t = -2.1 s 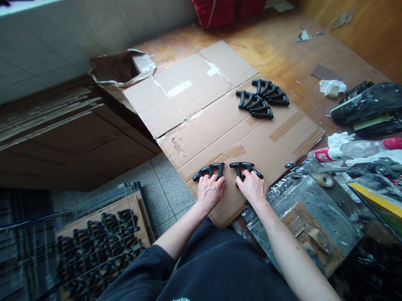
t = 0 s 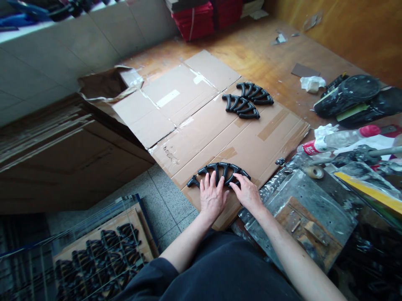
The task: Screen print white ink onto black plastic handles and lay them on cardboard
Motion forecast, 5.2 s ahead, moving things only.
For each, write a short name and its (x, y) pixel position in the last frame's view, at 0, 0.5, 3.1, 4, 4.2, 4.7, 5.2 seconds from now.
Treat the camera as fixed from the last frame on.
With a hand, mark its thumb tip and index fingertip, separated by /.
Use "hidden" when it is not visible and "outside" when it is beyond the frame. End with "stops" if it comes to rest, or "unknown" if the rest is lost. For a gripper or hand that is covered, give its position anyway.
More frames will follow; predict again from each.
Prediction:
white tissue: hidden hidden hidden hidden (342, 257) (278, 228) (278, 233)
black plastic handle: (203, 173) (206, 167) (223, 147) (211, 135) (213, 141) stops
black plastic handle: (215, 170) (216, 166) (229, 147) (221, 133) (256, 171) (263, 230) (263, 231)
bunch of three black plastic handles: (234, 173) (234, 173) (235, 151) stops

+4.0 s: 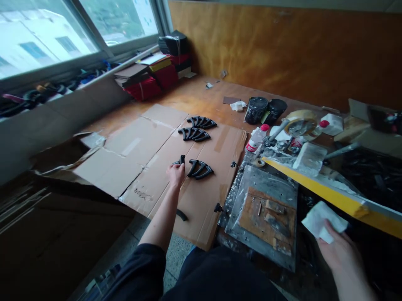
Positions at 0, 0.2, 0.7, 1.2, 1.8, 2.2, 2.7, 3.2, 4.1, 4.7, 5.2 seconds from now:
white tissue: hidden (292, 216) (246, 217) (248, 221) (254, 239) (264, 234) (253, 227) (252, 224) (250, 219) (253, 234) (263, 232)
black plastic handle: (175, 165) (179, 168) (179, 168) (179, 168) (179, 168) (179, 168) (179, 166) (181, 166) (238, 225) (242, 222) (202, 197)
black plastic handle: (182, 160) (214, 178) (238, 226) (239, 227) (243, 220) (210, 206) (208, 209) stops
left hand: (184, 164)/(183, 167) (209, 187)/(208, 185) (238, 230)/(238, 231) (238, 230)/(237, 231) (238, 229)/(237, 227) (210, 211)/(207, 213) (183, 170)/(181, 168) (184, 171)/(185, 169) (238, 231)/(240, 230) (237, 230)/(241, 226) (204, 203)/(201, 199)

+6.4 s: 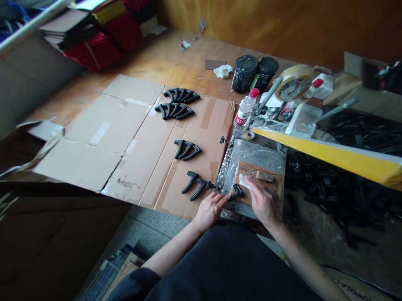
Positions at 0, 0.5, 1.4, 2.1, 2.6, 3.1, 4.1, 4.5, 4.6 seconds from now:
screen printing frame with yellow edge: (339, 150) (339, 150) (339, 150) (339, 150) (339, 150) (339, 150) (339, 150) (339, 150) (351, 163)
white tissue: (246, 181) (242, 195) (251, 215) (324, 202) (320, 167) (317, 136) hidden hidden hidden
black plastic handle: (236, 193) (234, 202) (241, 200) (180, 182) (185, 181) (248, 187) hidden hidden hidden
black plastic handle: (190, 181) (190, 181) (190, 181) (190, 181) (191, 185) (252, 186) hidden hidden hidden
black plastic handle: (199, 187) (199, 187) (199, 187) (199, 187) (198, 187) (260, 187) hidden hidden hidden
left hand: (222, 204)/(231, 196) (230, 206)/(232, 202) (231, 206)/(233, 200) (179, 185)/(178, 185) (201, 186)/(188, 182) (259, 192)/(243, 184) (239, 182)/(237, 179) (249, 162)/(245, 156) (273, 143)/(272, 136)
right hand: (251, 189)/(244, 178) (249, 203)/(237, 191) (261, 223)/(247, 213) (336, 193)/(333, 188) (326, 135)/(318, 135) (346, 205)/(336, 193) (268, 189)/(271, 185) (262, 186)/(267, 178) (250, 195)/(252, 175)

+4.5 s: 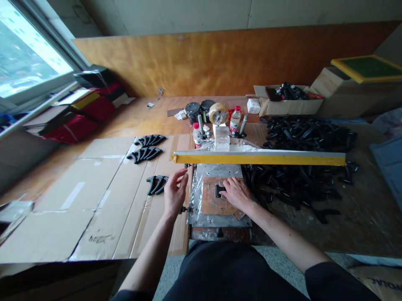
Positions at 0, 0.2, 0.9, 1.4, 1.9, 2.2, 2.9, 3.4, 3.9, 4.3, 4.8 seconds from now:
screen printing frame with yellow edge: (248, 154) (248, 154) (230, 193) (229, 192) (230, 192) (231, 195) (245, 155) (245, 155) (245, 155) (245, 155) (233, 192)
ink-covered squeegee: (222, 139) (222, 139) (222, 139) (223, 198) (223, 198) (219, 164) (220, 141) stops
black plastic handle: (220, 191) (219, 193) hidden hidden hidden hidden (210, 198) (182, 194) (159, 190) (142, 188) (142, 188)
black plastic handle: hidden hidden hidden hidden hidden hidden hidden (283, 196) (234, 189) (217, 190) hidden
left hand: (187, 175)/(188, 172) (182, 157)/(188, 153) (204, 198)/(200, 187) (203, 198)/(201, 189) (204, 197)/(201, 189) (200, 193)/(200, 185) (215, 197)/(222, 200) unknown
right hand: (220, 192)/(223, 184) (213, 204)/(210, 186) (228, 168)/(227, 155) (229, 198)/(227, 201) (229, 200)/(224, 201) (220, 167)/(216, 157) (220, 197)/(221, 198) (285, 196)/(284, 199) (249, 195)/(241, 186) (221, 196)/(215, 187) unknown

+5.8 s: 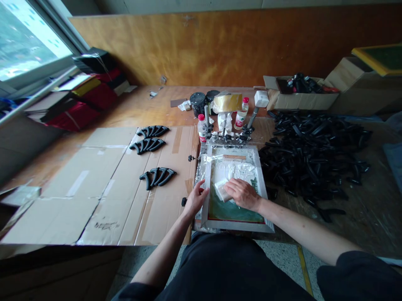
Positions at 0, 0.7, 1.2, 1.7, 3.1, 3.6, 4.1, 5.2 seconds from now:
screen printing frame with yellow edge: (234, 186) (256, 166) (249, 151) (249, 151) (249, 151) (249, 151) (249, 151) (240, 188)
ink-covered squeegee: (224, 190) (228, 135) stops
black plastic handle: hidden (229, 190) (205, 191) hidden (130, 164) stops
black plastic handle: hidden hidden hidden hidden hidden (331, 210) (295, 198) hidden
left hand: (208, 188)/(205, 181) (190, 151)/(204, 152) (210, 192)/(221, 194) unknown
right hand: (233, 190)/(228, 191) (273, 147)/(270, 148) (219, 190)/(220, 193) (170, 186)/(169, 182) unknown

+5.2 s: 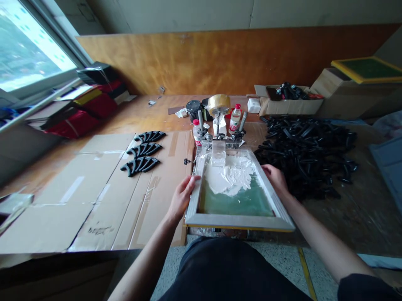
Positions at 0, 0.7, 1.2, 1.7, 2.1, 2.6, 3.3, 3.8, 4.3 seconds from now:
screen printing frame with yellow edge: (231, 186) (227, 187) (227, 188) (249, 143) (237, 148) (237, 148) (244, 161) (229, 189) (228, 188)
ink-covered squeegee: (219, 154) (222, 195) (221, 176) (224, 132) (224, 132) (224, 132) (224, 132) (224, 132) (218, 188)
black plastic handle: hidden hidden hidden (223, 184) (207, 194) (167, 200) stops
black plastic handle: hidden hidden hidden hidden hidden (258, 187) (222, 186) hidden hidden
left hand: (194, 179)/(199, 177) (202, 191)/(200, 184) (202, 190)/(199, 183) (185, 143)/(195, 144) (212, 192)/(219, 199) (172, 203)/(167, 208) (186, 151)/(198, 155) (201, 193)/(199, 184) (201, 193)/(200, 186)
right hand: (257, 170)/(253, 169) (227, 194)/(227, 197) (220, 183)/(217, 179) (252, 160)/(253, 162) (221, 193)/(222, 195) (261, 191)/(259, 187) (231, 191)/(223, 185) (237, 162)/(237, 150) (228, 193)/(226, 196)

